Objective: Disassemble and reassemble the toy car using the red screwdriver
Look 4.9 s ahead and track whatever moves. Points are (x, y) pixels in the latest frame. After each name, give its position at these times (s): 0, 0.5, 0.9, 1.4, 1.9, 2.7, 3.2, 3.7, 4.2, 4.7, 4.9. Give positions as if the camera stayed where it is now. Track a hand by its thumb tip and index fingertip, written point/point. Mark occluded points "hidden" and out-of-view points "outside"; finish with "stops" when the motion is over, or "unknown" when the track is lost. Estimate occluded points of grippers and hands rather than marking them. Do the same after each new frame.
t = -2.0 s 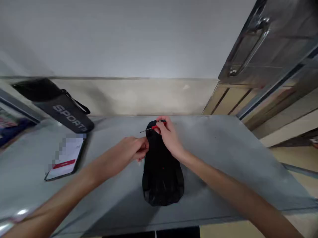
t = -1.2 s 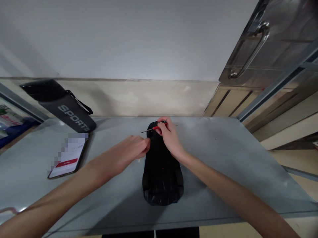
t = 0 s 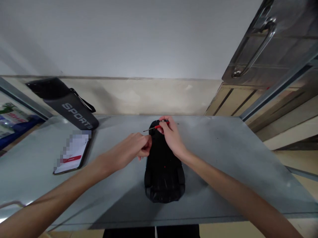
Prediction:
red screwdriver: (158, 127) (157, 126) (154, 128) (152, 139) (149, 142) (147, 143) (147, 144) stops
black and blue toy car: (163, 163) (164, 163) (161, 161) (161, 157) (159, 157) (156, 159) (157, 160) stops
left hand: (146, 153)/(144, 153) (148, 148)/(148, 142) (151, 152)/(155, 134) (150, 154)/(153, 136) (150, 154)/(154, 138) (148, 153)/(154, 138) (148, 154)/(155, 139) (148, 153)/(155, 138) (148, 154)/(156, 138) (149, 154)/(155, 138) (148, 153)/(156, 142)
right hand: (160, 123)/(160, 121) (159, 118)/(158, 126) (157, 120)/(156, 129) (150, 134)/(154, 144) (149, 138)/(146, 142) (148, 139)/(144, 141) (147, 141)/(143, 143) (145, 140)/(143, 142) (146, 140)/(145, 143) stops

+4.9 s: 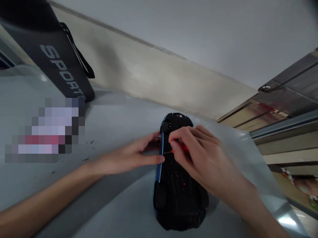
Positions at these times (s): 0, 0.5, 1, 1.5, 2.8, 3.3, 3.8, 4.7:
red screwdriver: (179, 149) (180, 149) (180, 149) (179, 150) (180, 156) (182, 155) (180, 153) (182, 151)
left hand: (167, 158)/(175, 143) (167, 159)/(174, 144) (167, 159)/(175, 143) (167, 160)/(176, 139) (168, 159)/(176, 137) (166, 158)/(174, 138) (167, 159)/(176, 139) (166, 159)/(173, 138)
right hand: (175, 145)/(171, 147) (173, 147)/(169, 150) (176, 147)/(170, 150) (178, 148)/(172, 149) (176, 153)/(170, 156) (177, 146)/(175, 151) (178, 153)/(172, 153) (178, 147)/(172, 149)

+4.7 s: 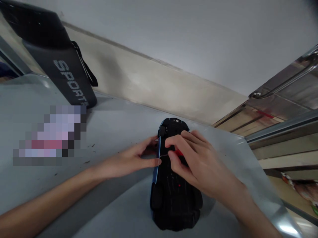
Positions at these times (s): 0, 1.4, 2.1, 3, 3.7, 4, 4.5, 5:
right hand: (173, 150)/(168, 152) (174, 150)/(168, 149) (172, 155)/(167, 152) (177, 152)/(170, 152) (175, 153)/(169, 152) (172, 156)/(169, 158) (175, 153)/(167, 151) (180, 148)/(173, 146)

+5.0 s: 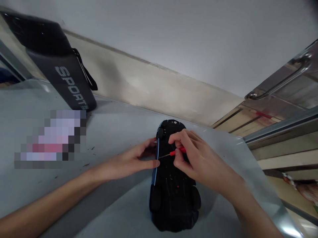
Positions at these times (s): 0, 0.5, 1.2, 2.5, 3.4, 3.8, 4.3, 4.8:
red screwdriver: (175, 152) (177, 148) (173, 150) (173, 150) (174, 154) (172, 157) stops
right hand: (178, 149)/(170, 148) (173, 145)/(171, 143) (168, 153)/(171, 155) (171, 151)/(170, 154) (170, 151)/(166, 153) (170, 155)/(165, 154) (168, 158)/(163, 163) (167, 155)/(164, 157)

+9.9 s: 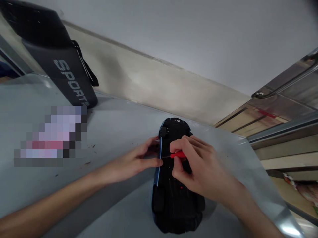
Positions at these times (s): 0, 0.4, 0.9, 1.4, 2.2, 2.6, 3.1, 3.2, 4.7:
red screwdriver: (177, 155) (177, 156) (183, 145) (195, 142) (195, 146) (195, 148) (193, 147) (193, 147) (193, 150)
left hand: (164, 163)/(171, 141) (165, 162)/(171, 142) (163, 160)/(167, 138) (161, 163)/(161, 158) (174, 156)/(163, 161) (172, 154)/(163, 160) (169, 152)/(160, 158) (170, 153)/(161, 158) (175, 156)/(172, 157)
right hand: (176, 156)/(171, 159) (175, 154)/(169, 158) (184, 146)/(178, 143) (202, 139)/(198, 138) (203, 143)/(198, 142) (203, 145)/(199, 143) stops

